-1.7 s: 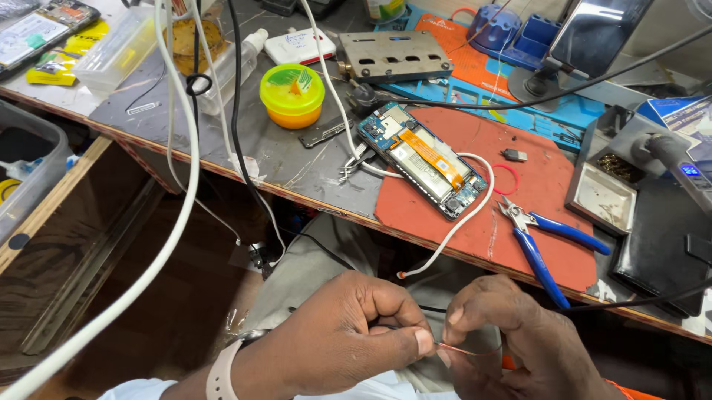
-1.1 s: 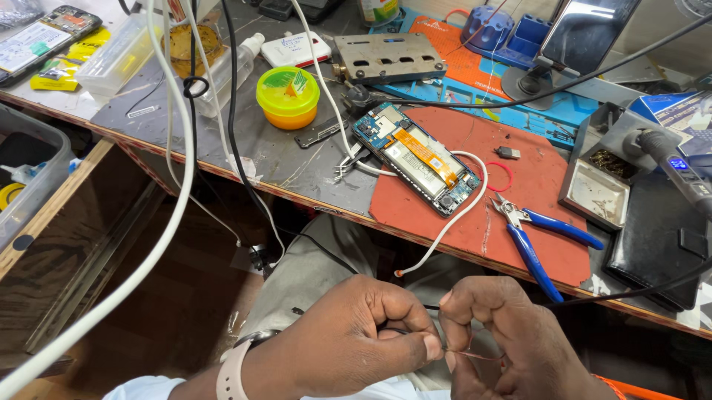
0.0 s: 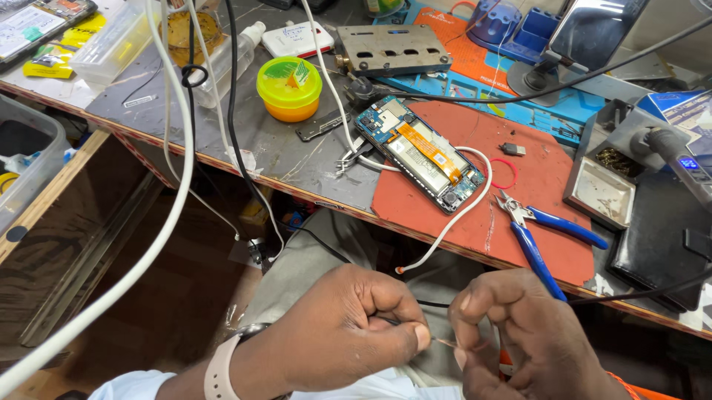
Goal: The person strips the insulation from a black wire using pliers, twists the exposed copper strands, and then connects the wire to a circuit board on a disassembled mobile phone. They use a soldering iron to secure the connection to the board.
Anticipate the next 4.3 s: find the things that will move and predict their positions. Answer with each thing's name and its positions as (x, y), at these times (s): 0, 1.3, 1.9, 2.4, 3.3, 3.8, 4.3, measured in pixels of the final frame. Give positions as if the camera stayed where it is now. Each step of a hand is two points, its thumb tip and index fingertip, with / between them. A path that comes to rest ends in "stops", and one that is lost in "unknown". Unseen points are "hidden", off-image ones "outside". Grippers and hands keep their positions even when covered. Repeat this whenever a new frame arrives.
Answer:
thin black wire: (389, 321) (377, 315) (308, 288) (378, 305) (393, 313) (393, 311) (367, 293)
thin red wire: (454, 344) (472, 338) (394, 275) (442, 317) (452, 312) (456, 312) (446, 290)
left hand: (420, 342)/(410, 352) (406, 331)/(396, 341) (337, 301)/(339, 309) (408, 320)/(405, 335) (424, 322)/(411, 342) (423, 321)/(408, 342) (404, 301)/(401, 316)
right hand: (469, 356)/(471, 308) (464, 354)/(473, 306) (465, 336)/(480, 269) (459, 308)/(457, 301) (480, 314)/(470, 308) (482, 308)/(476, 301) (455, 311)/(458, 268)

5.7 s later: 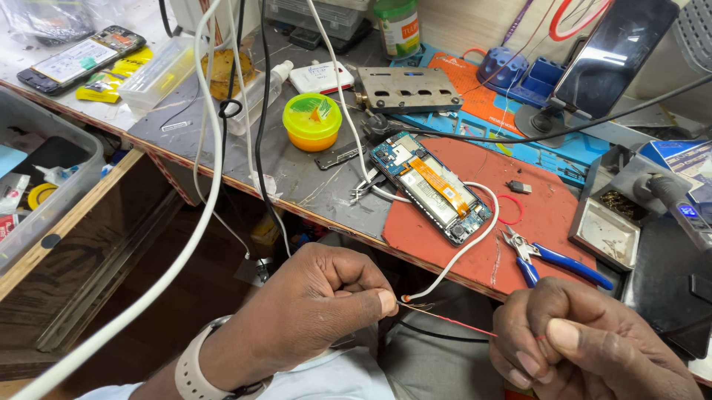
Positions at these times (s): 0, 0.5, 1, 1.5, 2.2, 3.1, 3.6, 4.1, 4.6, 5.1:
thin black wire: (396, 302) (370, 300) (391, 326) (391, 334) (348, 253) (370, 270) (417, 326) (381, 253) (399, 151) (400, 150)
thin red wire: (465, 326) (470, 332) (520, 359) (516, 373) hidden (472, 310) (460, 297) (453, 269) (449, 179) (445, 178)
left hand: (386, 307)/(382, 317) (400, 318)/(396, 328) (419, 347)/(412, 354) (419, 358)/(412, 367) (323, 255)/(321, 265) (392, 287)/(387, 281) (445, 297)/(449, 297) (419, 249)/(421, 250) (418, 157)/(408, 156) (410, 160)/(407, 153)
right hand: (564, 324)/(554, 344) (481, 360)/(498, 318) (470, 381)/(479, 372) outside/(491, 393) unknown

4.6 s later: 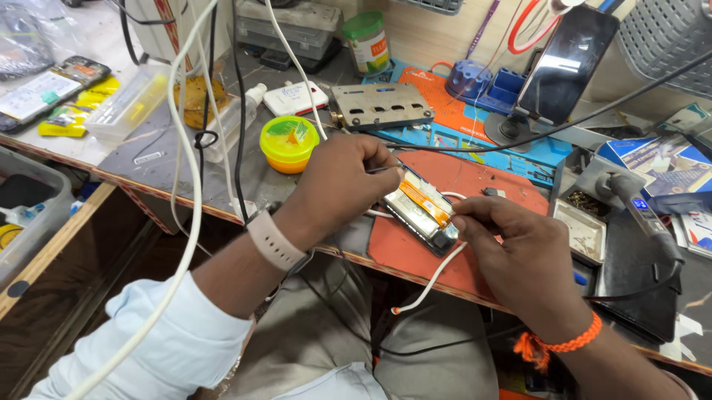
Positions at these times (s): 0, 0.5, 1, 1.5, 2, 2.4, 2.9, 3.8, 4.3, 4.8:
thin black wire: (378, 170) (380, 168) (375, 172) (374, 185) (379, 184) (379, 181) (379, 178) (377, 175) (380, 174) (384, 172)
left hand: (397, 175)/(388, 174) (390, 177)/(387, 170) (388, 179)/(384, 171) (406, 188)/(407, 176) (403, 193)/(407, 180) (398, 186)/(398, 175) (388, 184)/(385, 176) (384, 180)/(382, 168) (398, 177)/(379, 176) (402, 177)/(378, 176)
right hand: (461, 221)/(461, 210) (454, 222)/(456, 207) (467, 212)/(470, 189) (483, 206)/(479, 185) (473, 220)/(456, 199) (447, 226)/(452, 218) (449, 227)/(458, 222) stops

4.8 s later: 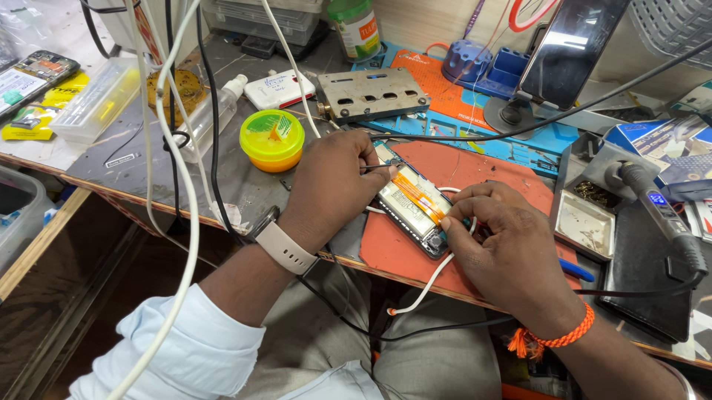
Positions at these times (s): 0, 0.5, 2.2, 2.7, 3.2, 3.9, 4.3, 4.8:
thin black wire: (375, 167) (375, 166) (332, 217) (394, 132) (452, 54) stops
thin red wire: (421, 192) (422, 193) (475, 198) (481, 200) (467, 196) (470, 206) stops
left hand: (393, 173)/(367, 171) (394, 172)/(365, 169) outside/(391, 57) unknown
right hand: (447, 224)/(453, 220) (454, 224)/(458, 223) (470, 198)/(473, 196) (479, 200)/(482, 200) (471, 201)/(476, 197) (466, 217)/(478, 188) (465, 221)/(483, 185) (465, 223)/(485, 195)

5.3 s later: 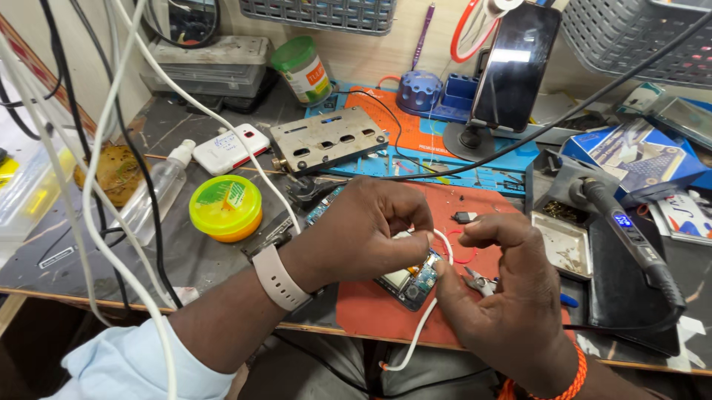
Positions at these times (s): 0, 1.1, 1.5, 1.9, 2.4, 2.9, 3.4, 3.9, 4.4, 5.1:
thin red wire: (438, 247) (418, 220) (439, 243) (447, 252) (447, 258) (446, 267) (444, 261) (449, 261) (415, 202) (447, 250)
left hand: (425, 244)/(415, 246) (419, 215)/(407, 215) (424, 239)/(416, 238) (437, 254)/(434, 254) (434, 260)/(432, 255) (431, 269)/(429, 263) (434, 264)/(423, 262) (432, 259)/(424, 257) (403, 202)/(396, 199) (441, 255)/(439, 246)
right hand: (445, 266)/(475, 229) (460, 273)/(470, 250) (444, 261)/(480, 231) (443, 260)/(468, 238) (444, 264)/(468, 236) (444, 270)/(465, 250) (444, 274)/(461, 260) (448, 273)/(461, 255) (448, 265)/(465, 238) (442, 258)/(465, 228)

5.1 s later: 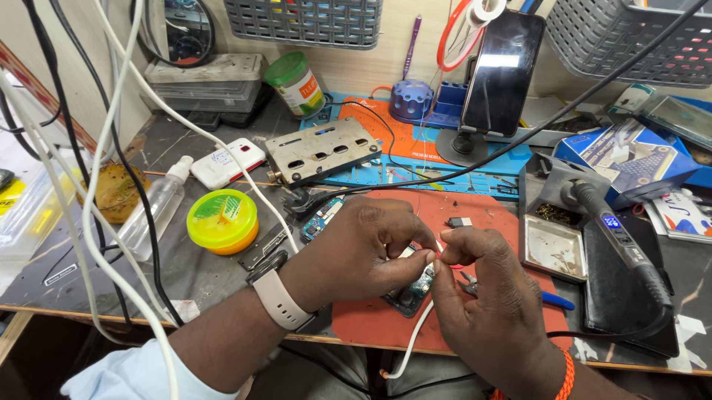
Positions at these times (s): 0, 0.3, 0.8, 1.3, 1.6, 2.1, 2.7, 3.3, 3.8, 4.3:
thin red wire: (436, 254) (424, 251) (400, 251) (391, 246) (392, 250) (401, 257) (397, 263) (393, 253) (385, 246) (395, 257)
left hand: (430, 260)/(428, 251) (405, 249)/(412, 230) (363, 250)/(370, 241) (362, 243)/(361, 235) (372, 243)/(367, 237) (372, 240)/(369, 233) (373, 242)/(371, 233) (361, 245)/(356, 227) (332, 223)/(332, 210) (364, 259)/(361, 241)
right hand: (432, 263)/(452, 233) (435, 266)/(453, 232) (423, 267)/(432, 242) (446, 265)/(438, 246) (444, 261)/(437, 239) (448, 269)/(426, 261) (436, 275)/(414, 267) (432, 286)/(415, 273) stops

